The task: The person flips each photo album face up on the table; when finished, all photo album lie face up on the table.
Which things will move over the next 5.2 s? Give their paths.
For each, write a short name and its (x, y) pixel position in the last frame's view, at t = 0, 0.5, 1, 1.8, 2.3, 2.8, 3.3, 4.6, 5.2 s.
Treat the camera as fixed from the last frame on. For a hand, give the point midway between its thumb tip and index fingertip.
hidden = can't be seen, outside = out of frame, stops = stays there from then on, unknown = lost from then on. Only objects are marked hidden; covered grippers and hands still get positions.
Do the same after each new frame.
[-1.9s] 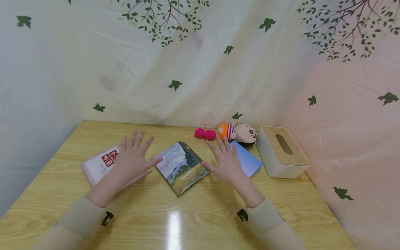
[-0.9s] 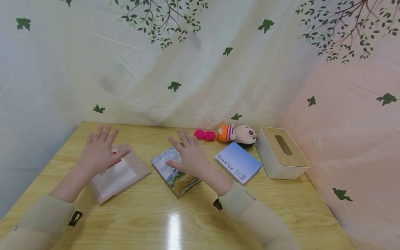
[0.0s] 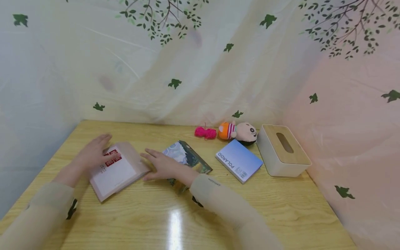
pale pink photo album with red characters: (117, 169) (118, 169) (118, 169) (121, 166) (128, 164) (135, 159) (136, 155) (125, 165) (125, 168)
left hand: (116, 145) (121, 149) (122, 148) (122, 142) (123, 140) (123, 139) (121, 138) (110, 141) (107, 145)
right hand: (143, 166) (140, 167) (140, 167) (140, 162) (143, 160) (144, 158) (142, 157) (134, 176) (141, 177)

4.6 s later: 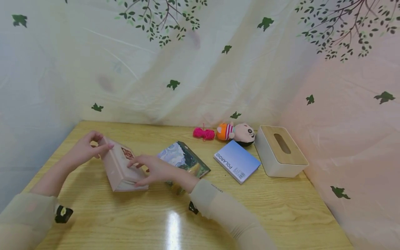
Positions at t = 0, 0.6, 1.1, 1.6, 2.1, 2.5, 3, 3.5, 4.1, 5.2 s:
left hand: (108, 141) (105, 146) (105, 154) (105, 156) (102, 163) (105, 158) (127, 141) (157, 139) (176, 144) (181, 147)
right hand: (132, 176) (139, 177) (142, 176) (141, 175) (137, 179) (139, 175) (156, 163) (183, 158) (201, 165) (203, 166)

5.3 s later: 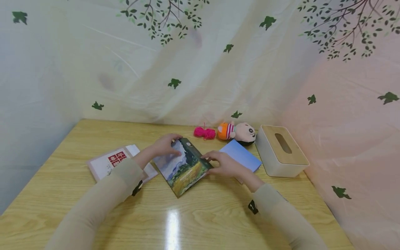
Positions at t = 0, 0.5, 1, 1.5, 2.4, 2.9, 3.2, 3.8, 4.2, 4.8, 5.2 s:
landscape painting photo album: (182, 165) (188, 162) (197, 154) (196, 154) (184, 160) (184, 164) (185, 166) stops
left hand: (183, 145) (185, 140) (186, 133) (183, 133) (172, 141) (170, 145) (170, 148) (167, 155) (166, 158) (170, 150) (186, 148)
right hand: (204, 165) (206, 161) (209, 156) (206, 158) (190, 171) (191, 175) (192, 174) (190, 177) (188, 179) (198, 173) (212, 165)

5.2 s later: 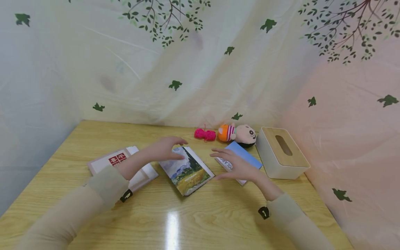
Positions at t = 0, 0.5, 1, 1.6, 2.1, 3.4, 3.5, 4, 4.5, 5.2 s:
blue Polaroid photo album: (239, 162) (239, 162) (239, 162) (238, 162) (238, 163) (234, 160) stops
left hand: (187, 150) (207, 151) (218, 152) (218, 159) (218, 161) (216, 152) (216, 152) (218, 153) (219, 148) (218, 145)
right hand: (213, 167) (234, 162) (253, 163) (254, 166) (253, 164) (251, 158) (250, 158) (248, 160) (245, 163) (241, 166)

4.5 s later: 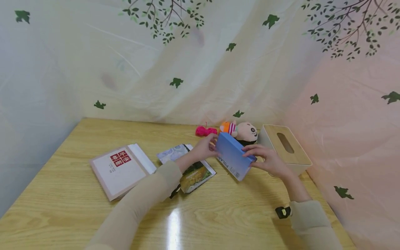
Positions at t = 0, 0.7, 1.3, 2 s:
blue Polaroid photo album: (235, 156) (233, 157) (228, 158) (225, 162)
right hand: (247, 161) (242, 164) (236, 166) (233, 171)

